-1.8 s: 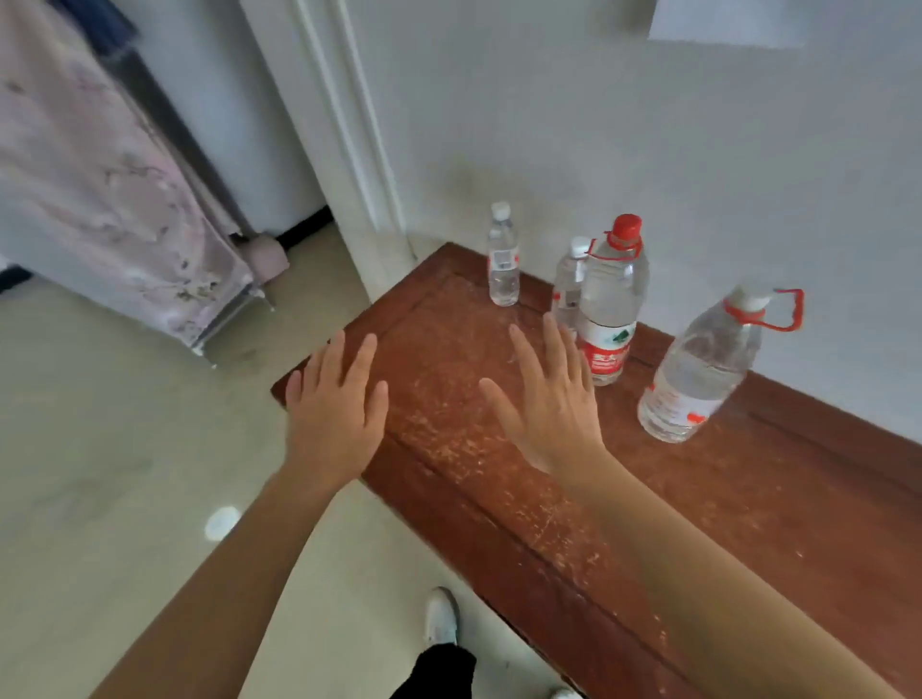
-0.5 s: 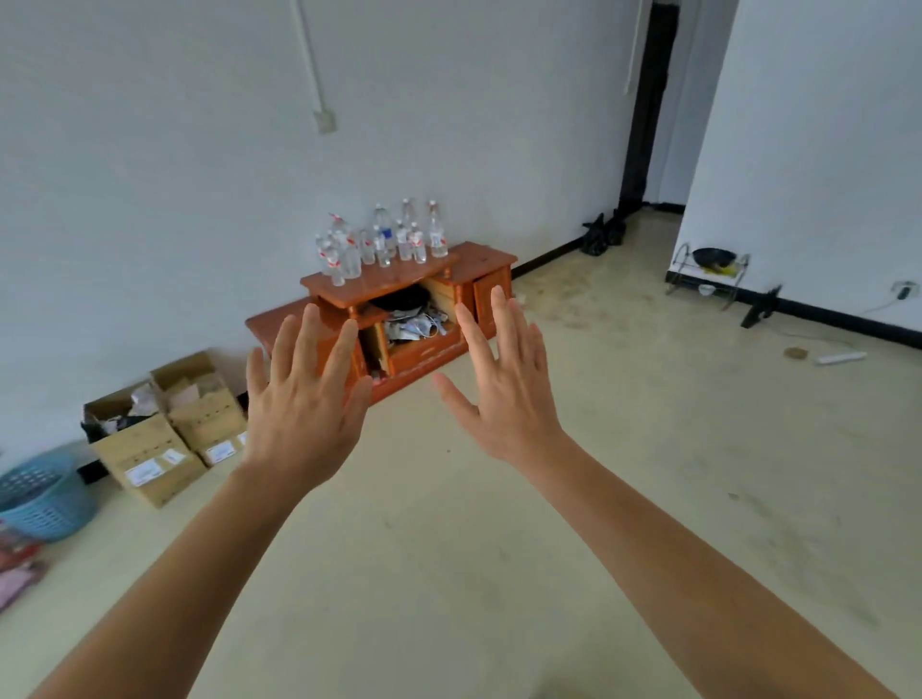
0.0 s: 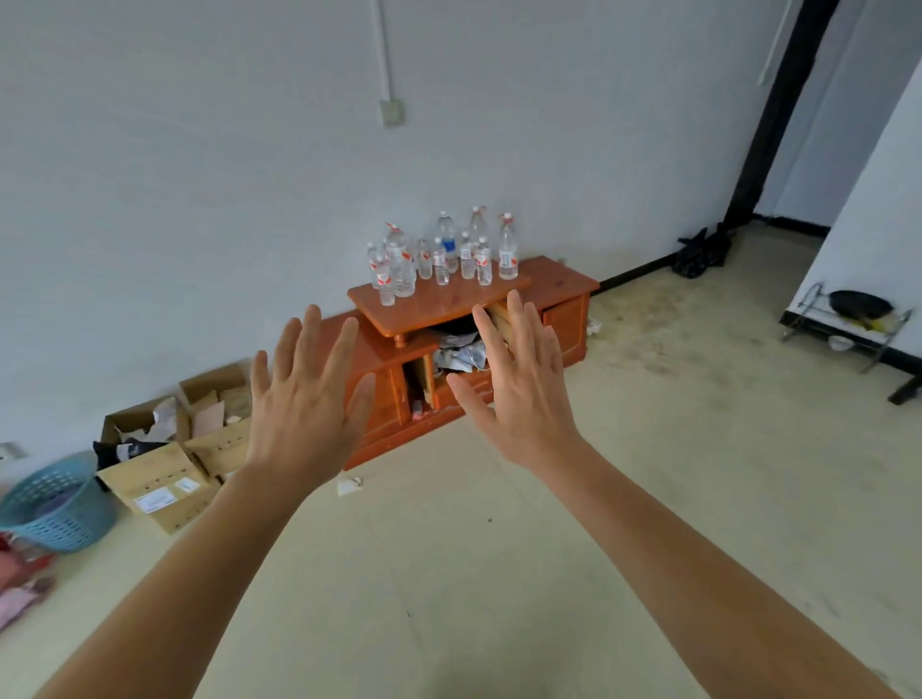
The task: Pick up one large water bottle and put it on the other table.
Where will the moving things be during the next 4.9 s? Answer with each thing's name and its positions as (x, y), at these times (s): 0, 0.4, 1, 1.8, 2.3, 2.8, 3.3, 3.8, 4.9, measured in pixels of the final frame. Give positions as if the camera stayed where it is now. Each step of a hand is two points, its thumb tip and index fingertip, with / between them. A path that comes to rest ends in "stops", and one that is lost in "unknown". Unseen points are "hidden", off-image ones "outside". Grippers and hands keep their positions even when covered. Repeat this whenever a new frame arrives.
large water bottle with red handle: (399, 261) (399, 261) (399, 261) (399, 261) (398, 261) (425, 276) (440, 295) (439, 310) (448, 316)
left hand: (365, 376)/(345, 325) (365, 245)/(354, 215) (407, 202)/(399, 187) (379, 200)/(375, 194) (384, 235)/(375, 228) (421, 269)/(411, 257) (437, 278)/(431, 271) (429, 292)/(436, 285) (441, 293)/(449, 283)
right hand: (455, 372)/(482, 310) (413, 255)/(431, 217) (437, 204)/(448, 182) (398, 205)/(403, 192) (390, 231)/(395, 229) (426, 234)/(428, 235) (449, 256)/(457, 261) (451, 269)/(449, 267) (450, 288)/(462, 281)

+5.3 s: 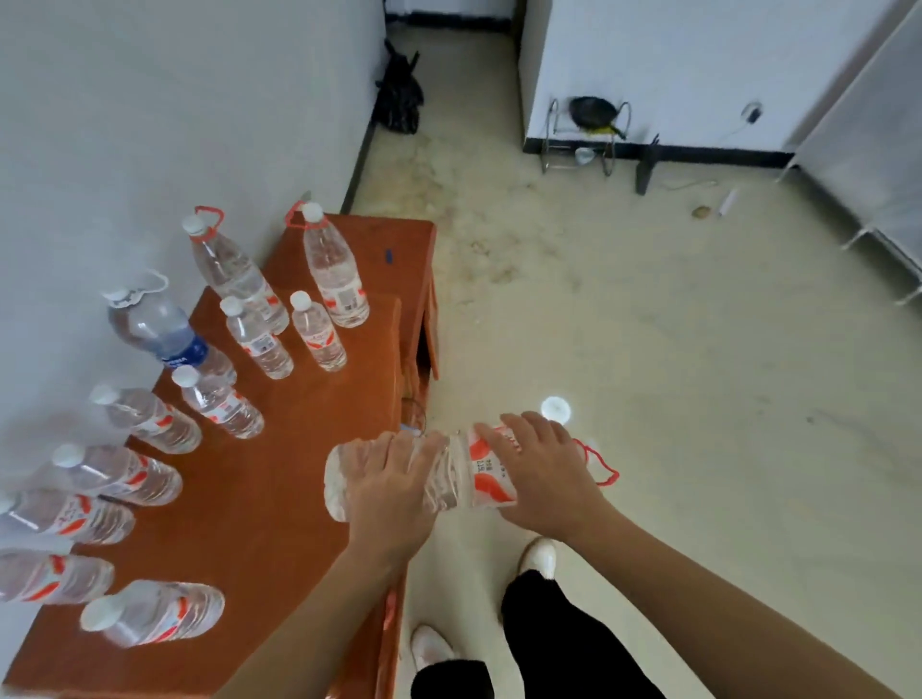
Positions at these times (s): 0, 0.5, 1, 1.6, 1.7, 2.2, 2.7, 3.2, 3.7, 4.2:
large water bottle with red handle: (454, 473) (872, 613) outside hidden hidden hidden hidden hidden hidden hidden
left hand: (426, 504)/(436, 445) (809, 664)/(891, 579) unknown
right hand: (491, 510)/(487, 429) outside unknown

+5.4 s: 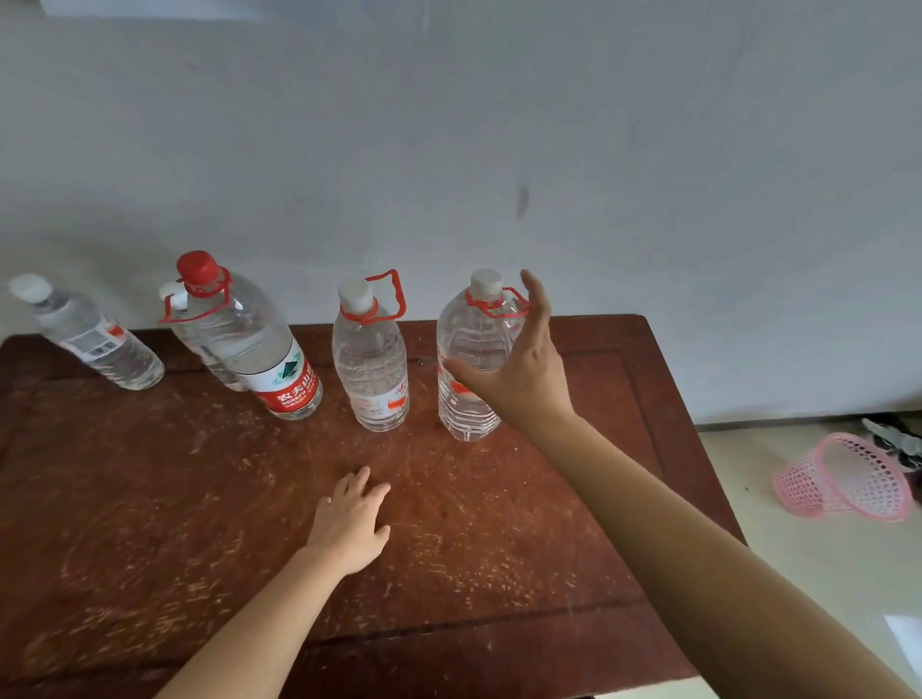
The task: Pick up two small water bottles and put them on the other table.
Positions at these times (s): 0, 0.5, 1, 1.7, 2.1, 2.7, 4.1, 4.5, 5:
left hand: (391, 519)/(388, 477) (351, 503)/(318, 474) outside unknown
right hand: (446, 360)/(522, 271) (474, 388)/(527, 294) outside unknown

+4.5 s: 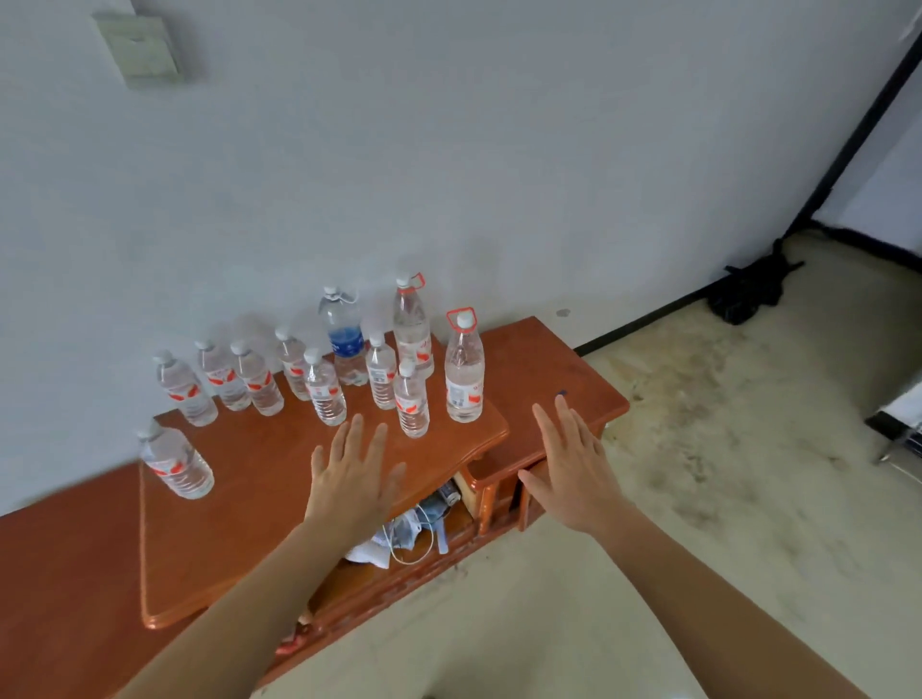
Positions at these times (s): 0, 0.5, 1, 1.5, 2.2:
small water bottle with white cap: (326, 388) (326, 388) (326, 388) (327, 412) (361, 268)
small water bottle with white cap: (411, 399) (411, 399) (411, 399) (399, 392) (466, 287)
left hand: (401, 460)/(382, 420) (387, 424)/(353, 400) (349, 384)/(294, 382) (351, 414)/(318, 408) (385, 284)/(358, 267)
right hand: (519, 468)/(542, 400) (442, 411)/(458, 363) (389, 404)/(429, 367) (384, 400)/(403, 379) (435, 300)/(478, 266)

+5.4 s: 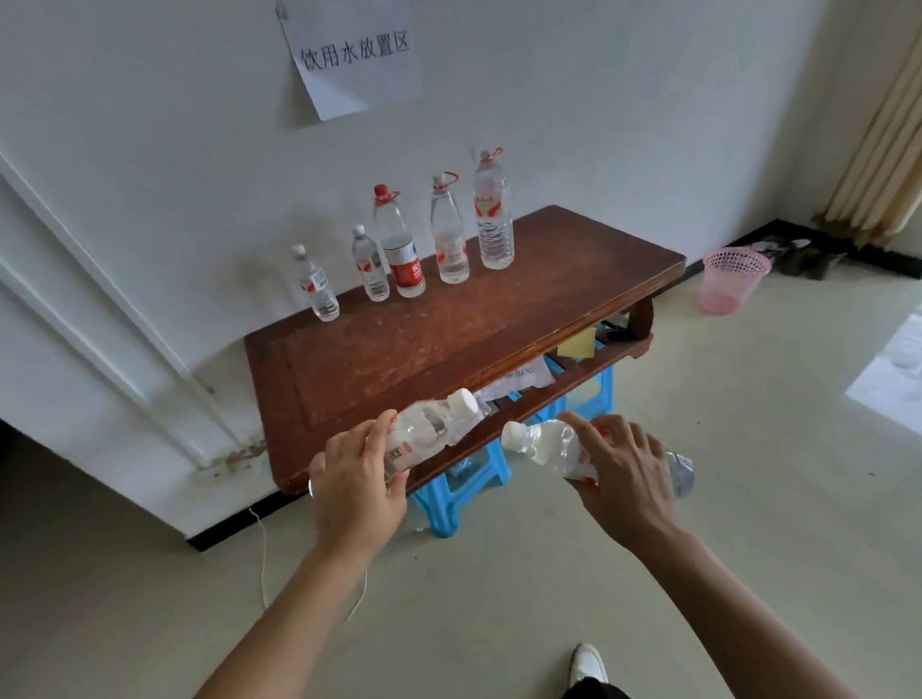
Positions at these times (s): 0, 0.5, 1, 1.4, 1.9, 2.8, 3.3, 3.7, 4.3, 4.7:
small water bottle with white cap: (403, 440) (403, 350) (377, 323) (366, 315) (363, 314) (363, 314) hidden hidden hidden hidden
small water bottle with white cap: (594, 455) (527, 307) (443, 277) (419, 268) (418, 269) hidden hidden hidden hidden hidden
left hand: (406, 482)/(389, 419) (411, 350)/(394, 309) (378, 310)/(358, 291) (375, 290)/(349, 286) (370, 294)/(353, 298) (379, 661)/outside unknown
right hand: (565, 488)/(563, 417) (520, 334)/(507, 287) (439, 294)/(435, 265) (408, 279)/(427, 257) (422, 278)/(437, 265) (388, 503)/(330, 493) unknown

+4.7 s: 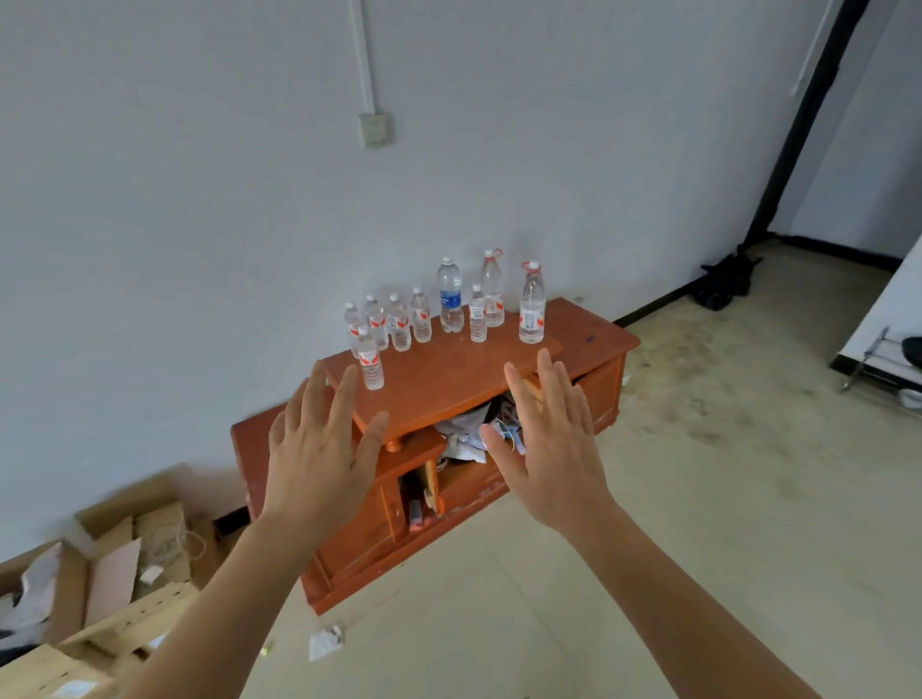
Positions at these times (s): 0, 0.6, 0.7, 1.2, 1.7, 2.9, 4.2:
small water bottle with white cap: (369, 359) (369, 359) (369, 359) (369, 359) (369, 359) (377, 250) outside
small water bottle with white cap: (399, 323) (399, 323) (399, 323) (399, 323) (399, 323) (429, 241) hidden
left hand: (381, 411)/(350, 368) (417, 301)/(396, 278) (412, 292)/(388, 269) (375, 311)/(342, 299) (377, 350)/(346, 354) (387, 257)/(364, 249) unknown
right hand: (487, 425)/(513, 366) (467, 296)/(481, 267) (453, 285)/(464, 255) (405, 297)/(414, 269) (389, 329)/(402, 306) (422, 245)/(434, 232) unknown

